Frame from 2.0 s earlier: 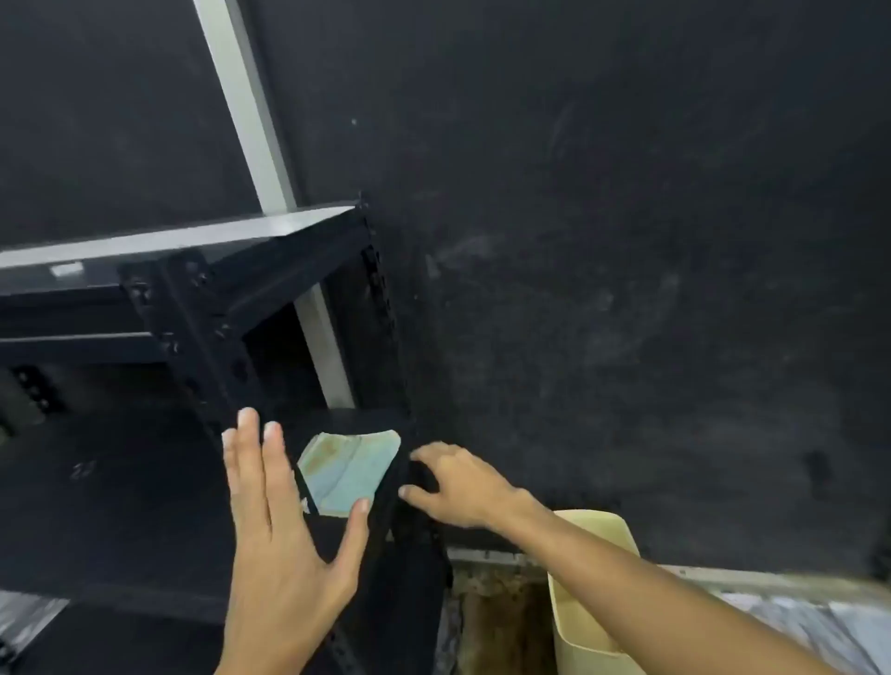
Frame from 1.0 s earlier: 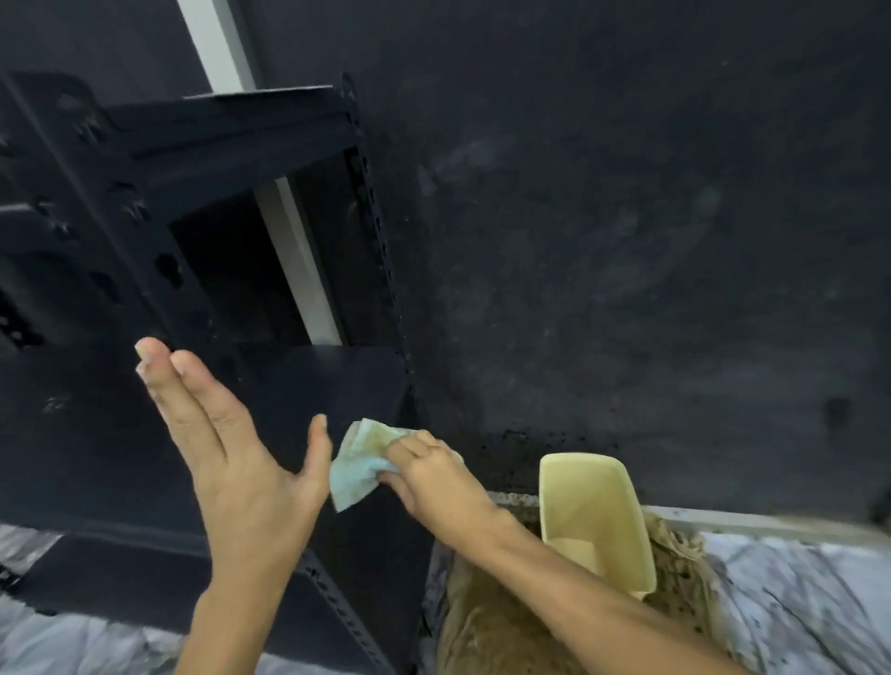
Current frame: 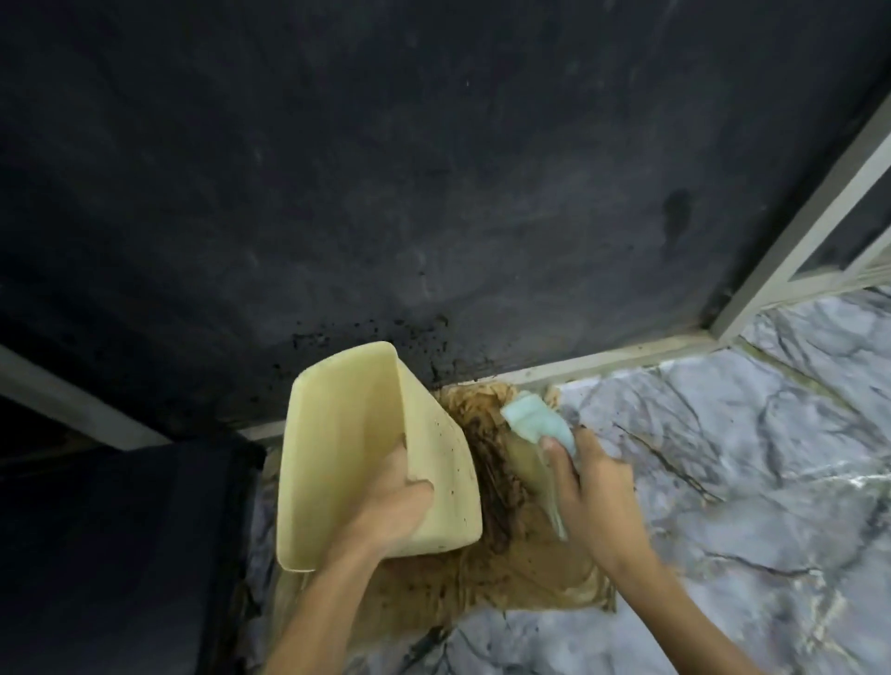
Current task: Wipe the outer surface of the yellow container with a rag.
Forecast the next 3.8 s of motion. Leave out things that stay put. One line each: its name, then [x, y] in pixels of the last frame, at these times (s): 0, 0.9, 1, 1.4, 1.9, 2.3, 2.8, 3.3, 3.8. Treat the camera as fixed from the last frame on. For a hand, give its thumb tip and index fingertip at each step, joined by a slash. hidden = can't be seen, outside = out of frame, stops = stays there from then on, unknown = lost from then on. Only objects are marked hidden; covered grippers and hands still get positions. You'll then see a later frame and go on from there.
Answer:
light blue rag: [543, 431] [378, 452] [410, 446] [405, 443] [448, 488] [491, 469] [400, 427] [453, 441] [399, 465]
yellow plastic container: [379, 457] [425, 496] [415, 493] [418, 489] [411, 495] [406, 499] [421, 500] [413, 502] [407, 506]
left hand: [431, 480]/[425, 440] [398, 552]/[393, 499] [392, 555]/[393, 504] [406, 547]/[402, 495] [401, 551]/[396, 490] [398, 567]/[386, 506] [409, 529]/[402, 470] [350, 385]/[347, 410] [366, 457]/[371, 458]
right hand: [548, 440]/[560, 453] [345, 478]/[335, 430] [380, 483]/[376, 434] [382, 460]/[380, 417] [438, 505]/[446, 460] [497, 491]/[496, 456] [396, 440]/[383, 405] [461, 464]/[453, 431] [392, 478]/[371, 451]

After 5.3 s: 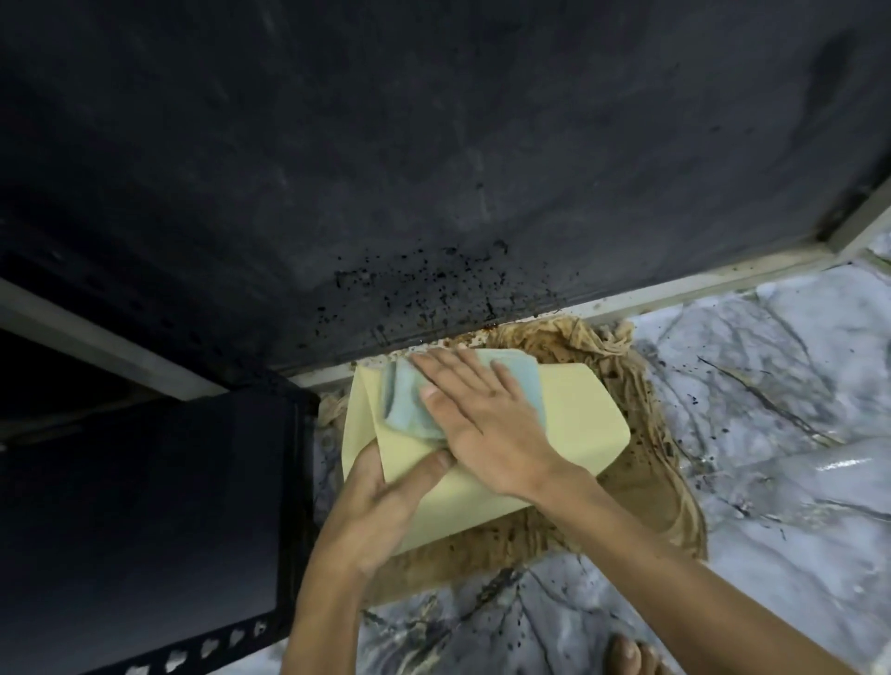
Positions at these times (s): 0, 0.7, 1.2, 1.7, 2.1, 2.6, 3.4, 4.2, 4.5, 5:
light blue rag: [457, 394] [593, 414] [610, 423] [416, 397] [483, 401] [550, 382] [558, 398] [598, 421] [443, 402] [469, 396]
yellow plastic container: [473, 448] [478, 436] [472, 450] [477, 457] [469, 460] [468, 445] [474, 461] [476, 461] [503, 450] [502, 459]
left hand: [452, 451]/[453, 421] [403, 336]/[427, 375] [452, 461]/[432, 405] [465, 507]/[442, 436] [456, 539]/[439, 469] [460, 527]/[443, 454] [379, 326]/[409, 365] [417, 450]/[408, 440] [432, 459]/[428, 440] [412, 433]/[415, 413]
right hand: [430, 386]/[416, 348] [590, 392]/[575, 393] [620, 391]/[588, 393] [407, 407]/[402, 360] [451, 398]/[463, 359] [548, 381]/[555, 358] [566, 391]/[556, 371] [621, 389]/[595, 369] [408, 397]/[391, 370] [429, 385]/[437, 350]

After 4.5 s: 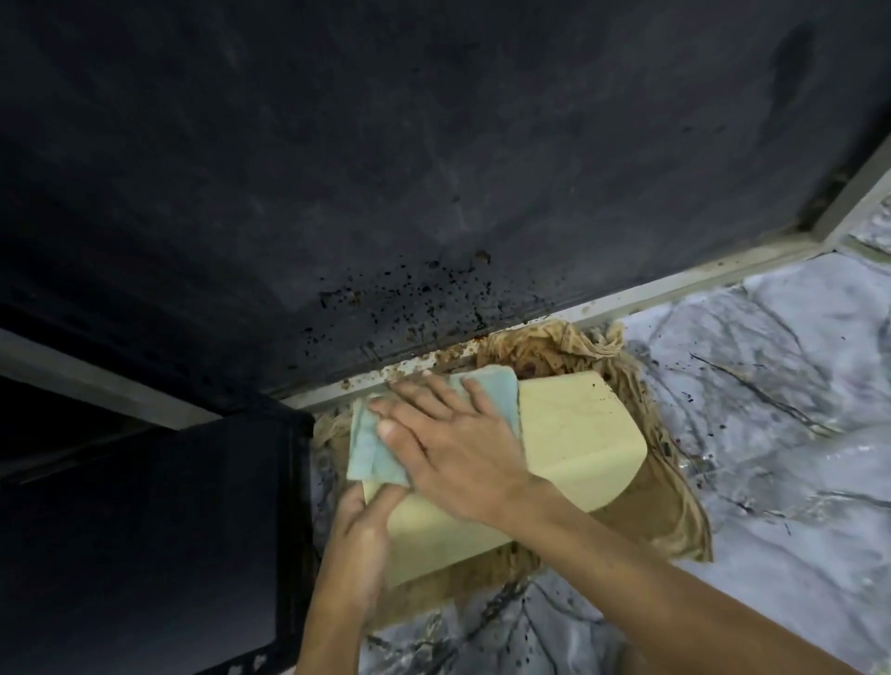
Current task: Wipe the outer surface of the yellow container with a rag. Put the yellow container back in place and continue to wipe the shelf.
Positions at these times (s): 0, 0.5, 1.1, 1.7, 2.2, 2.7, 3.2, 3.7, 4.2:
light blue rag: [429, 422] [457, 414] [428, 421] [613, 417] [587, 382] [577, 403] [574, 388] outside outside
yellow plastic container: [494, 466] [494, 476] [492, 478] [421, 395] [421, 400] [409, 410] [342, 463] stops
left hand: [421, 481]/[418, 460] [399, 456]/[403, 434] [408, 466]/[415, 450] [439, 427]/[454, 408] [424, 467]/[459, 436] [417, 490]/[449, 458] [345, 596]/[322, 424] unknown
right hand: [392, 419]/[375, 393] [414, 405]/[422, 369] [388, 439]/[379, 392] [627, 389]/[628, 415] [593, 365]/[591, 347] [584, 385]/[581, 360] [581, 361]/[569, 333] outside outside

